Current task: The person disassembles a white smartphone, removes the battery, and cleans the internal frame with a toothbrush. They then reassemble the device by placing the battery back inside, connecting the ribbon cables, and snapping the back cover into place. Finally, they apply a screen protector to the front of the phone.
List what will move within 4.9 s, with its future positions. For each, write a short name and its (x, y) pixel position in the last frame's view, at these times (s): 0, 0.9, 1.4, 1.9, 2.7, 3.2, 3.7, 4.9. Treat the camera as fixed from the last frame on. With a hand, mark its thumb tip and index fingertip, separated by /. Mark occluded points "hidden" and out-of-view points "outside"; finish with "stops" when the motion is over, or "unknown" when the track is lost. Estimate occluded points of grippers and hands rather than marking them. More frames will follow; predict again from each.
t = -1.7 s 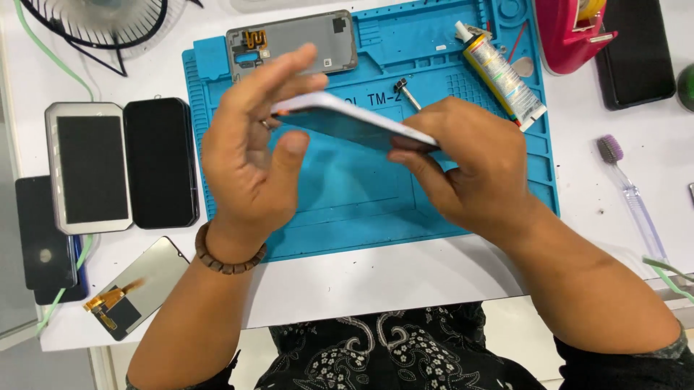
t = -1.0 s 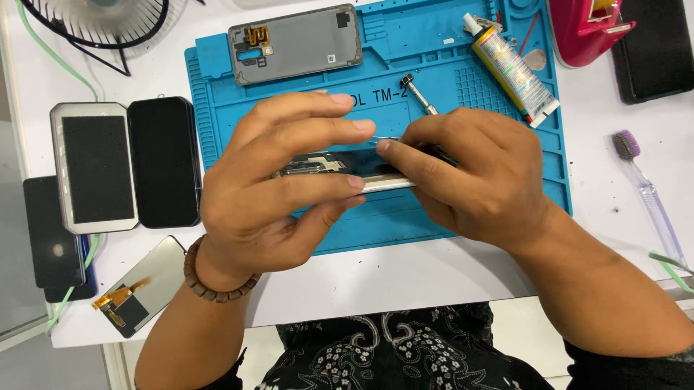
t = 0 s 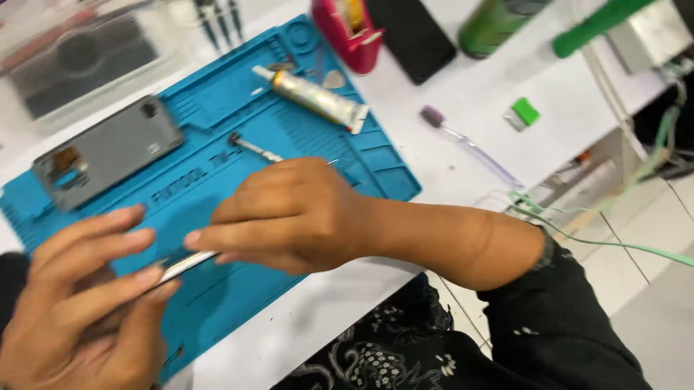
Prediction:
white smartphone: (168, 271) (181, 246) (207, 244) (203, 246) (206, 248) (201, 252) stops
left hand: (167, 276)/(158, 268) (154, 254)/(151, 240) (186, 244)/(175, 238) (184, 248)/(173, 243) (167, 253)/(171, 240) (164, 259)/(174, 241) (163, 257)/(177, 243) (165, 251)/(178, 232)
right hand: (212, 253)/(190, 242) (235, 256)/(211, 252) (247, 240)/(208, 242) (244, 237)/(212, 241) (252, 254)/(224, 234) (244, 254)/(206, 242) (238, 256)/(195, 245) (242, 267)/(203, 237)

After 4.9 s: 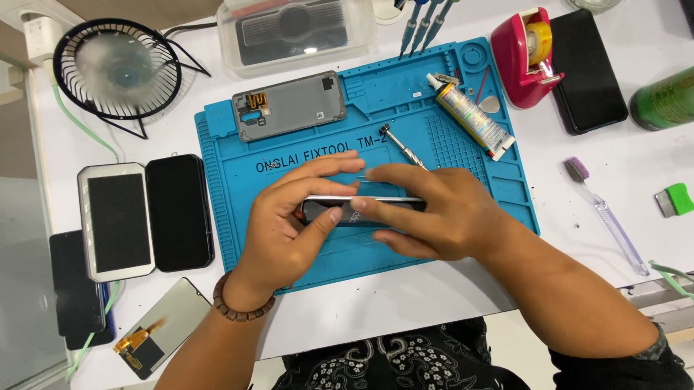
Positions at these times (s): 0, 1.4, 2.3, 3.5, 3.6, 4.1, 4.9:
white smartphone: (360, 209) (369, 212) (382, 268) (362, 230) (358, 233) (345, 244) (349, 250)
left hand: (342, 203)/(357, 193) (323, 231)/(339, 215) (323, 302)/(347, 279) (322, 297)/(263, 206) (326, 300)/(264, 209) (333, 305)/(260, 209) (323, 313)/(291, 199)
right hand: (379, 237)/(360, 202) (404, 259)/(394, 182) (452, 270)/(460, 219) (412, 236)/(400, 226) (409, 241)/(396, 231) (388, 265)/(372, 244) (384, 276)/(362, 252)

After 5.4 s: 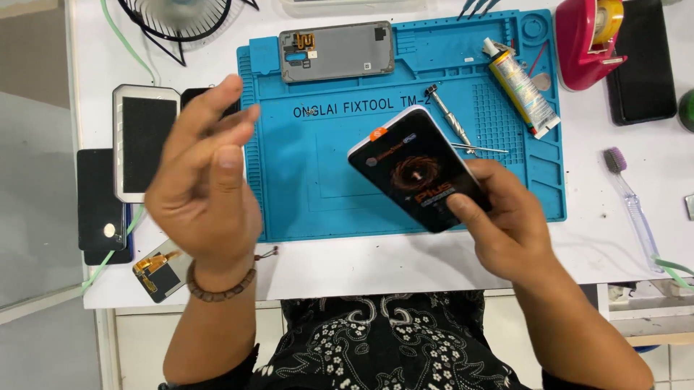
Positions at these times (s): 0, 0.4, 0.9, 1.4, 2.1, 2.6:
white smartphone: (418, 171) (378, 175) (371, 180) (377, 185) stops
metal tweezers: (468, 147) (468, 147) (468, 147) (468, 147) (501, 125) hidden
left hand: (236, 151)/(251, 133) (309, 187)/(303, 144) (339, 202)/(334, 162) (343, 212)/(340, 165) (299, 146)/(295, 131) (296, 104)/(304, 105)
right hand: (455, 199)/(450, 178) (419, 180)/(398, 175) (400, 187)/(384, 182) (437, 168)/(436, 142) (513, 145)/(523, 132) (444, 122)/(455, 106)

